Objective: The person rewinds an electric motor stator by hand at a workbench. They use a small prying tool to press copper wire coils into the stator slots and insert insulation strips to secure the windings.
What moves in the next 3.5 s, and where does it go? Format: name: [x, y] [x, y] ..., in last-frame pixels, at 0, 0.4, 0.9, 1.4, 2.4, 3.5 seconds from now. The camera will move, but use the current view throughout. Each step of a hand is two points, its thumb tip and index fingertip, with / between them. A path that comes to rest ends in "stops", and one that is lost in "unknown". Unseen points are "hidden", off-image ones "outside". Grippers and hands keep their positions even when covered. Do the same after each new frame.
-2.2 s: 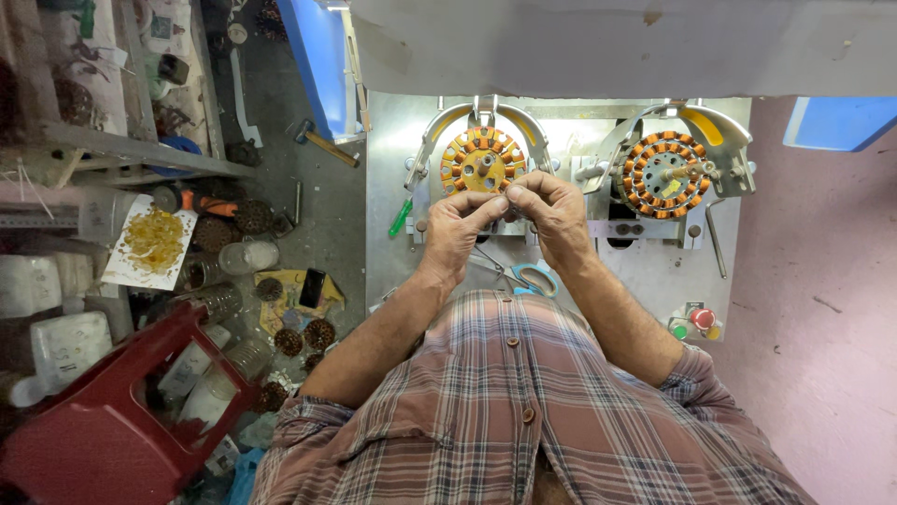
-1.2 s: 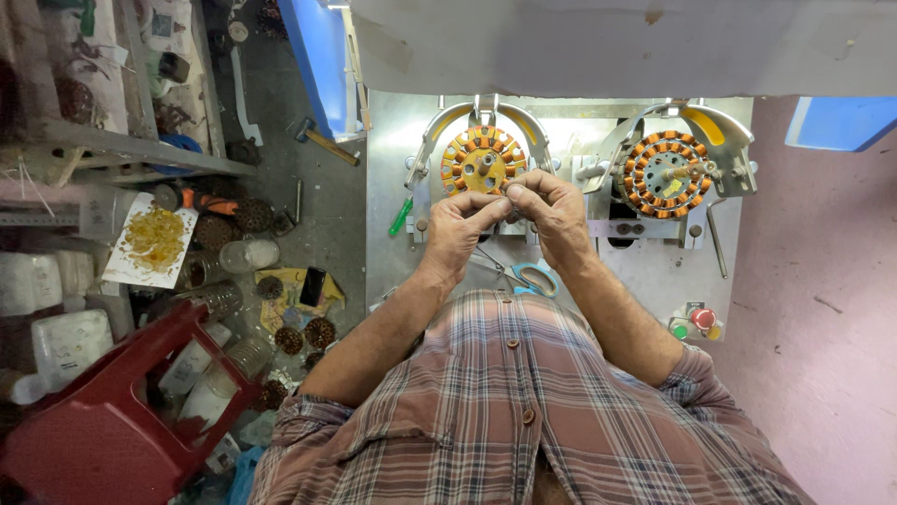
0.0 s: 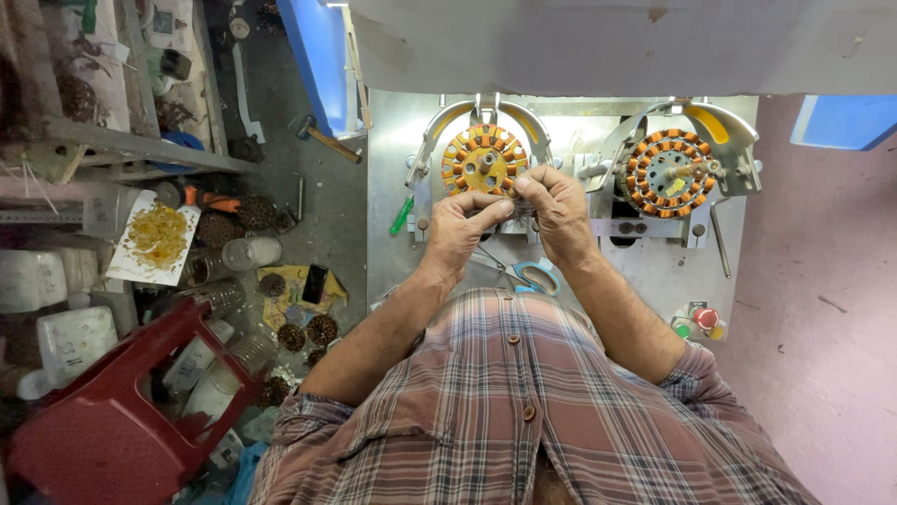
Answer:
thin copper wire: [513, 196] [508, 197] [512, 197] [508, 200] [507, 203] [487, 216]
left hand: [506, 208]/[508, 201] [506, 208]/[507, 203] [507, 207]/[507, 202] [507, 211]/[508, 205] [502, 208]/[503, 202] [485, 222]/[486, 213]
right hand: [522, 181]/[518, 186] [519, 186]/[511, 188] [520, 185]/[516, 190] [512, 188]/[510, 189] [516, 217]/[519, 170] [500, 233]/[492, 212]

